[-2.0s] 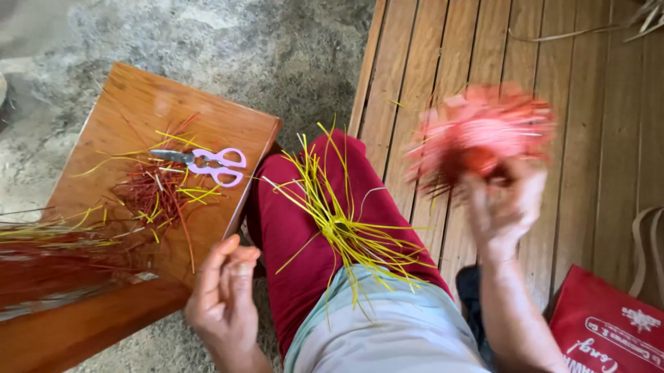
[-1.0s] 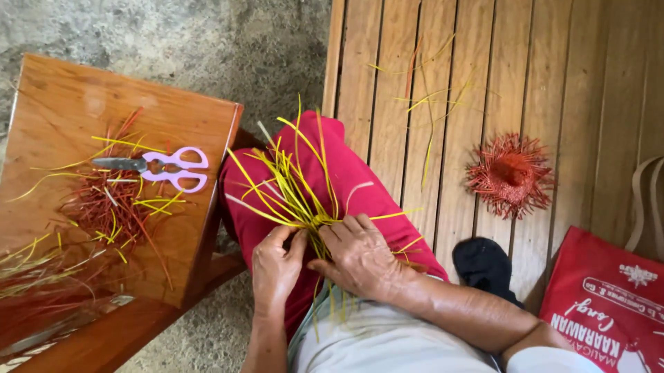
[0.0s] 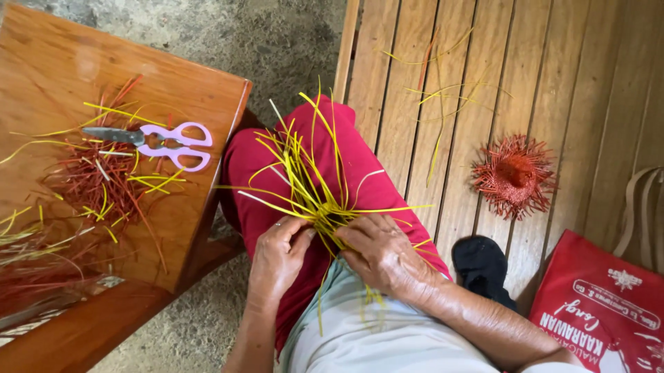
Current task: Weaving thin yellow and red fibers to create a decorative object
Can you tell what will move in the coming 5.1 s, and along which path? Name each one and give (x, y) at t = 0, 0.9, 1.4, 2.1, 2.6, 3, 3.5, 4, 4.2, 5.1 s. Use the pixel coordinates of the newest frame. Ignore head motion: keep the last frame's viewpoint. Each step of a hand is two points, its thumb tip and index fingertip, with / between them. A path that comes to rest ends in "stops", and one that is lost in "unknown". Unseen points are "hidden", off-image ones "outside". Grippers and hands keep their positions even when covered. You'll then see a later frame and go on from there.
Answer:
left hand: (315, 232)/(316, 222) (313, 234)/(311, 225) (311, 233)/(310, 225) (312, 229)/(306, 228) (304, 223)/(308, 227) (304, 221)/(309, 228) (312, 233)/(316, 219) (314, 230)/(313, 224) (314, 231)/(311, 224) (310, 224)/(309, 217)
right hand: (339, 251)/(336, 234) (326, 250)/(327, 247) (320, 245)/(326, 244) (307, 225)/(305, 236) (327, 230)/(329, 223) (332, 224)/(332, 222) (330, 224)/(333, 220) (327, 227)/(329, 215) (328, 223)/(328, 214) (322, 227)/(316, 214)

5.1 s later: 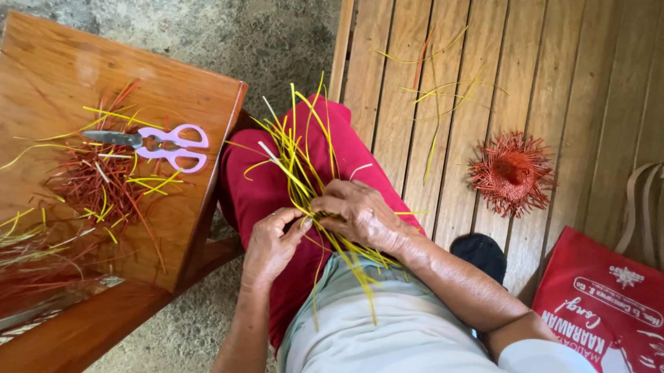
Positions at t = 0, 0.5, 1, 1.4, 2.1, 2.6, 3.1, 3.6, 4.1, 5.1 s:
left hand: (307, 221)/(306, 214) (307, 223)/(305, 216) (305, 226)/(306, 221) (311, 226)/(303, 220) (307, 225)/(303, 221) (307, 224)/(301, 218) (309, 223)/(299, 220) (303, 225)/(291, 216) (309, 230)/(292, 218) (310, 220)/(302, 214)
right hand: (319, 223)/(312, 211) (311, 213)/(306, 210) (305, 216)/(297, 212) (305, 215)/(298, 212) (313, 222)/(306, 220) (317, 219)/(306, 215) (312, 212)/(303, 212) (308, 218)/(312, 216) (315, 222)/(305, 214) (315, 216)/(312, 213)

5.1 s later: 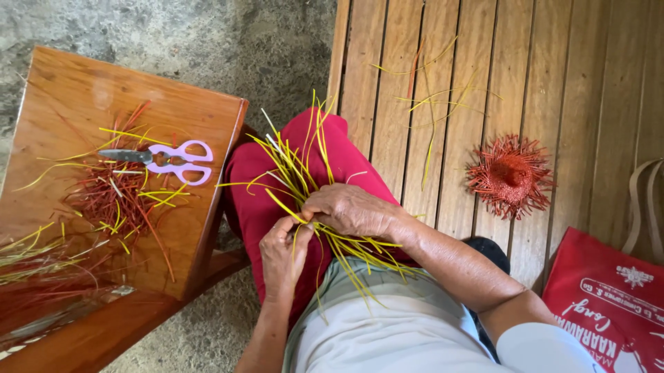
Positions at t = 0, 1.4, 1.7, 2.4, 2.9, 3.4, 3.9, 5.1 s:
right hand: (316, 222)/(313, 219) (313, 219)/(312, 217) (313, 230)/(305, 223) (308, 231)/(306, 230) (319, 232)/(308, 230) (325, 236)/(311, 234) (329, 238)/(318, 235) (308, 236)/(311, 218)

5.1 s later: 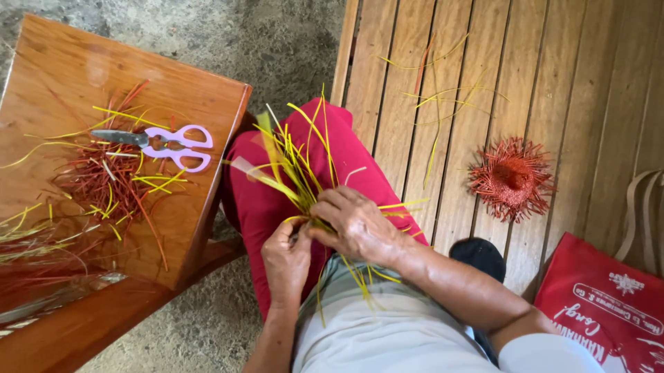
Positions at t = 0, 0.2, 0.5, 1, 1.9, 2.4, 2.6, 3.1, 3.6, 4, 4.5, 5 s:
yellow fiber weaving: (313, 210) (321, 215) (325, 214) (324, 206) (330, 206) (339, 217) (338, 217) (336, 214) (331, 215) (322, 215) stops
single yellow fiber strand: (431, 154) (431, 154) (431, 154) (431, 154) (431, 154) (431, 154) (442, 154) (456, 149) hidden hidden hidden hidden
left hand: (311, 228)/(309, 222) (307, 232)/(307, 227) (317, 231)/(310, 221) (303, 214)/(310, 214) (317, 223)/(318, 223) (328, 225)/(320, 221) (328, 225)/(320, 221) (289, 232)/(289, 230) (262, 313)/(267, 302) (293, 257)/(293, 247) (307, 239)/(303, 226) (316, 232)/(310, 221)
right hand: (308, 231)/(311, 212) (326, 246)/(323, 233) (340, 254)/(325, 232) (353, 244)/(334, 221) (350, 241)/(333, 215) (440, 140)/(448, 143) (448, 141)/(449, 143) (460, 123)/(462, 129) (353, 233)/(335, 235) (323, 220)/(332, 222) (325, 222)/(319, 218) (330, 223)/(319, 216)

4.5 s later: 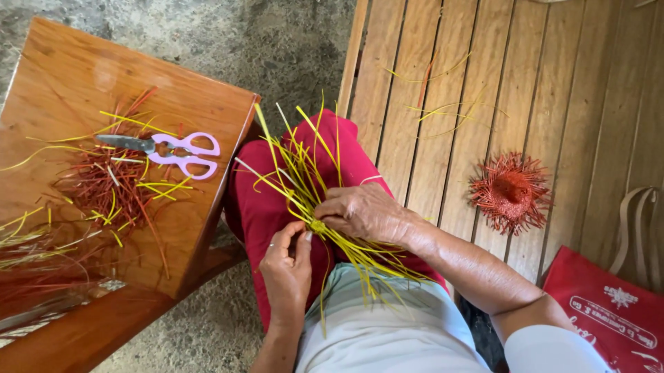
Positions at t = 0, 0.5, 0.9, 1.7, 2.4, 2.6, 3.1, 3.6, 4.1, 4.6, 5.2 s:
left hand: (307, 239)/(303, 227) (315, 232)/(309, 222) (315, 233)/(315, 229) (314, 234)/(315, 227) (314, 236)/(315, 227) (318, 232)/(318, 224) (313, 228)/(316, 224) (315, 229)/(312, 226) (311, 230)/(315, 223) (311, 228)/(313, 225) (321, 229)/(312, 221)
right hand: (326, 222)/(320, 219) (330, 224)/(319, 217) (339, 189)/(342, 190) (329, 222)/(330, 216) (318, 237)/(320, 233) (321, 236)/(321, 232) (324, 230)/(323, 229) (318, 217)/(327, 212) (337, 254)/(333, 240) (344, 267)/(345, 258) (345, 231)/(347, 228)

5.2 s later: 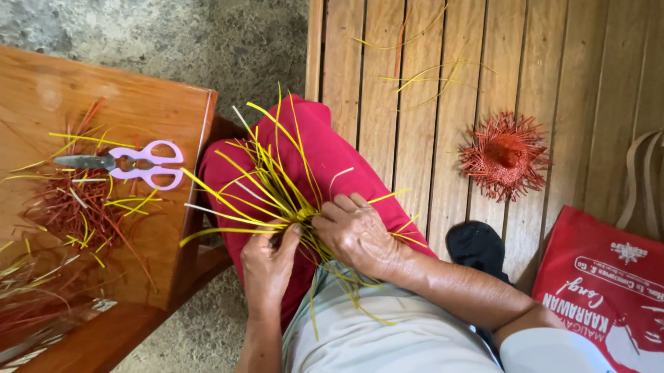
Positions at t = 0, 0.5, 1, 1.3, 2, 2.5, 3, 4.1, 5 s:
yellow fiber weaving: (306, 218) (311, 205) (314, 205) (310, 204) (309, 206) (315, 204) (298, 201) stops
left hand: (296, 231)/(288, 223) (300, 218)/(299, 213) (307, 216)/(300, 211) (302, 217)/(298, 208) (300, 213)/(299, 203) (302, 210)/(298, 201) (304, 209)/(302, 200) (309, 207)/(306, 202) (297, 202)/(304, 206)
right hand: (320, 231)/(321, 229) (321, 231)/(324, 233) (315, 240)/(319, 242) (316, 229)/(313, 225) (317, 209)/(305, 171) (316, 194)/(311, 156) (289, 210)/(289, 205) (299, 208)/(298, 204) (299, 212)/(296, 211)

